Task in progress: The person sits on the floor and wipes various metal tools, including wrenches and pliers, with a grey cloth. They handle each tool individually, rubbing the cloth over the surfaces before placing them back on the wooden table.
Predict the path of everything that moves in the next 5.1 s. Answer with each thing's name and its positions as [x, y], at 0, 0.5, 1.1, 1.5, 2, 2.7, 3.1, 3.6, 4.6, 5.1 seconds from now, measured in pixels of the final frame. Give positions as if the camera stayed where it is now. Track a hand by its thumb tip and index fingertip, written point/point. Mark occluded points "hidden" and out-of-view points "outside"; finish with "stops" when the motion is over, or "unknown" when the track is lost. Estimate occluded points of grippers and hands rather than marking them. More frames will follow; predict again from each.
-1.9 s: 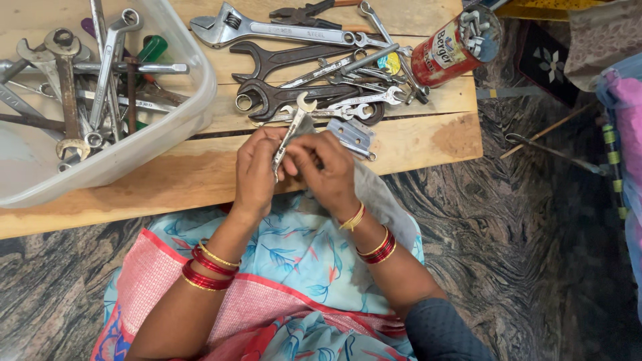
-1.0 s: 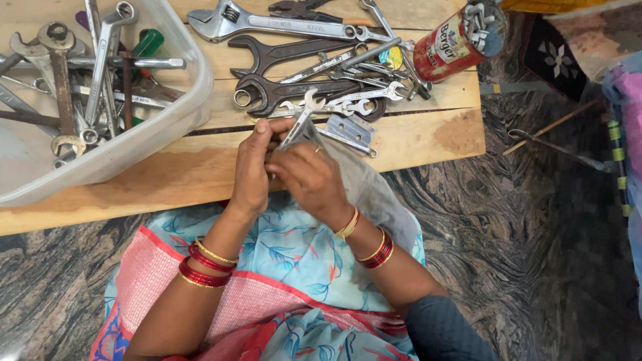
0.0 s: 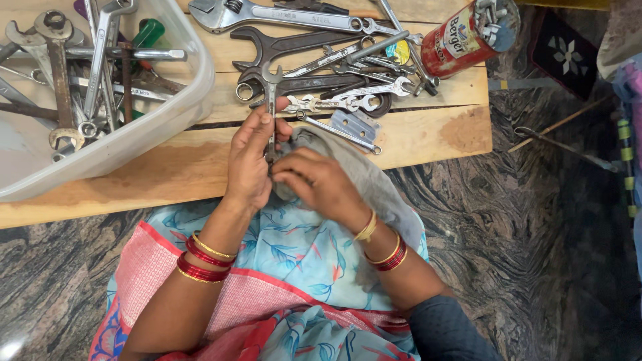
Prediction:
grey cloth: [359, 172] [360, 172] [367, 182] [375, 186] [370, 184] [329, 197] [336, 198] [351, 173] [359, 175] [362, 177]
silver open-end wrench: [272, 115] [264, 115] [268, 118] [256, 121] [259, 123] [300, 136] [296, 131] [125, 97] hidden hidden
left hand: [269, 117]/[284, 104] [260, 114]/[272, 93] [267, 119]/[280, 109] [264, 119]/[277, 110] [281, 130]/[276, 122] [304, 136]/[316, 123] [303, 134]/[307, 126] [168, 81]/[158, 31] [306, 81]/[316, 64] [354, 75]/[354, 75]
right hand: [279, 176]/[278, 170] [284, 173]/[283, 163] [284, 170]/[283, 159] [292, 164]/[295, 154] [289, 165]/[291, 154] [306, 135]/[309, 123] [310, 124]/[312, 116] [279, 196]/[277, 185] [284, 207]/[290, 200] [282, 213]/[286, 206]

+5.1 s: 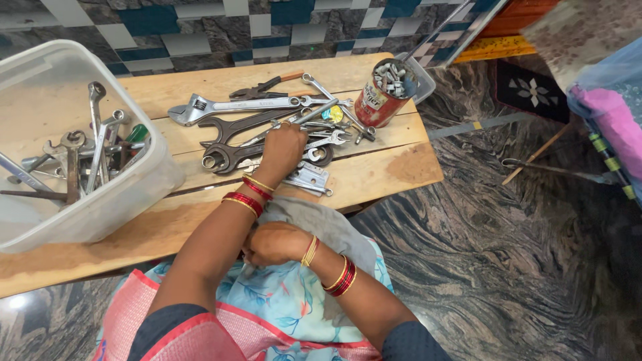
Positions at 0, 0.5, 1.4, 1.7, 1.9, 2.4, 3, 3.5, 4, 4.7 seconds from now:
grey cloth: [319, 221] [289, 264] [267, 229] [252, 230] [262, 230] [258, 232] [259, 232] [263, 233] stops
dark metal hex key: hidden hidden [229, 204] [222, 194] [224, 201] [228, 195] [228, 195] [231, 195] [235, 196] [234, 189]
left hand: [298, 142]/[298, 142] [231, 159]/[240, 161] [236, 197]/[235, 197] [226, 192]/[230, 191] [231, 193]/[232, 194] [226, 193]/[236, 202] [224, 189]/[242, 203] [224, 190]/[243, 204] [224, 189]/[241, 201] [236, 192]/[246, 188]
right hand: [249, 263]/[255, 258] [255, 247]/[253, 246] [249, 176]/[247, 174] [234, 192]/[235, 185] [239, 182]/[239, 179] [237, 191]/[234, 186] [240, 188]/[238, 183] [241, 187]/[239, 180] [247, 182]/[245, 175] [241, 190]/[243, 185]

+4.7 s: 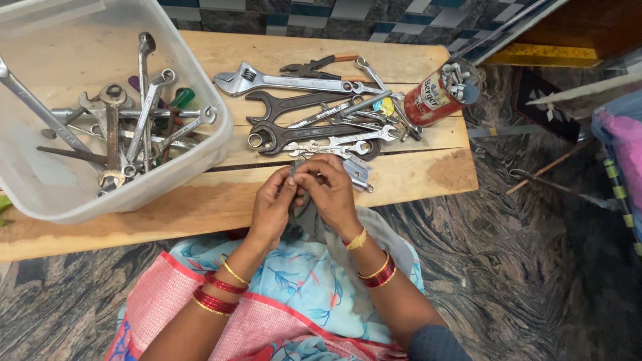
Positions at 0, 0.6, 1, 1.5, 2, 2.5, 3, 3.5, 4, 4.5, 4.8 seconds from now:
grey cloth: [323, 227] [324, 224] [324, 226] [330, 228] [330, 229] [325, 224] [330, 223] [320, 223] [321, 223] [323, 225] [305, 218]
dark metal hex key: [293, 175] [303, 174] [300, 186] [313, 176] [313, 176] [301, 166] [308, 172] [304, 164] [300, 166] [310, 177] [286, 176]
left hand: [294, 179]/[303, 175] [301, 183]/[298, 167] [297, 183]/[299, 174] [306, 185]/[316, 193] [304, 186]/[315, 195] [296, 181]/[303, 188] [303, 186]/[312, 195] [297, 179]/[304, 193] [297, 180]/[302, 193] [309, 189]/[311, 197] [281, 174]/[290, 190]
right hand: [301, 179]/[303, 173] [309, 168]/[308, 159] [315, 167]/[310, 166] [326, 161]/[318, 160] [321, 162]/[311, 160] [308, 169]/[303, 168] [324, 164]/[303, 164] [307, 171]/[307, 181] [314, 165]/[313, 175] [319, 165]/[321, 155] [303, 185]/[297, 171]

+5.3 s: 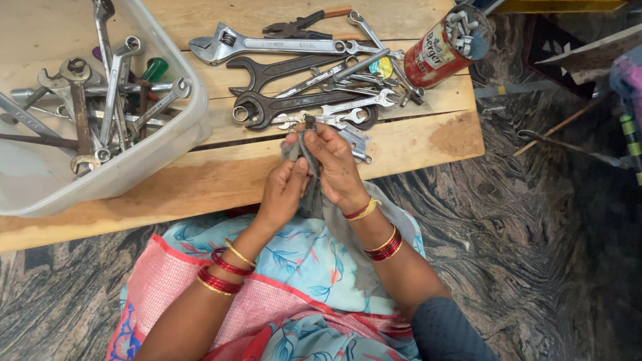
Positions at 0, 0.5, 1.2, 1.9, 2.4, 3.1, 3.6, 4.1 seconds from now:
grey cloth: [321, 201] [332, 210] [331, 210] [338, 215] [349, 197] [357, 208] [357, 208] [352, 217]
dark metal hex key: [306, 140] [304, 136] [281, 146] [264, 143] [270, 160] [64, 42] stops
slim silver ring spanner: [358, 154] [358, 154] [358, 154] [358, 154] [358, 154] [358, 154] [333, 140] [280, 113]
left hand: [303, 161]/[310, 177] [283, 141]/[285, 124] [272, 139]/[279, 118] [268, 139]/[252, 124] [282, 162]/[275, 154] [323, 132]/[332, 117] [332, 144]/[335, 138] [281, 128]/[273, 124]
right hand: [311, 133]/[301, 128] [317, 139]/[302, 152] [297, 150]/[284, 170] [291, 149]/[277, 162] [292, 163]/[277, 163] [262, 250]/[265, 239] [282, 259]/[280, 248] [282, 196]/[271, 194]

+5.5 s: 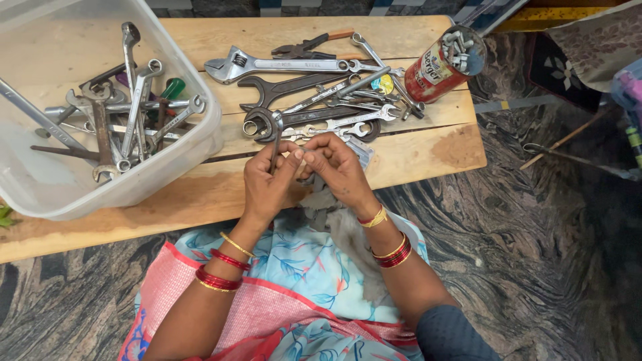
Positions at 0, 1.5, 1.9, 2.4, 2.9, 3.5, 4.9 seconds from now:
grey cloth: [339, 221] [335, 210] [333, 213] [335, 209] [329, 211] [331, 214] [328, 216]
slim silver ring spanner: [275, 150] [304, 167] [303, 164] [303, 162] [295, 161] [289, 172] [298, 155]
left hand: [299, 154]/[300, 149] [309, 161]/[310, 180] [300, 157]/[303, 177] [307, 161]/[306, 179] [302, 160]/[302, 163] [303, 165]/[301, 160] [297, 158]/[300, 174]
right hand: [309, 156]/[307, 149] [329, 142]/[334, 134] [316, 153]/[316, 140] [324, 149]/[325, 141] [317, 148]/[321, 139] [314, 144]/[316, 138] [306, 155]/[306, 151]

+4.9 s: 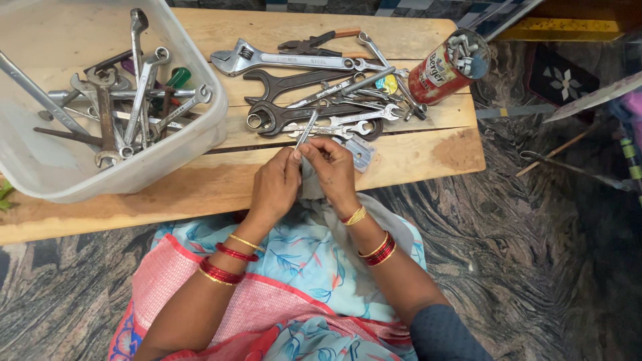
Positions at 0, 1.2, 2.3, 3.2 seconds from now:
grey cloth: [326, 209] [342, 204] [333, 214] [336, 205]
slim silver ring spanner: [298, 147] [323, 158] [309, 141] [317, 155]
left hand: [298, 149]/[301, 166] [317, 166]/[317, 169] [302, 159]/[300, 164] [307, 166]/[310, 168]
right hand: [307, 147]/[307, 143] [343, 122]/[346, 116] [310, 154]/[309, 149] [331, 134]/[336, 125]

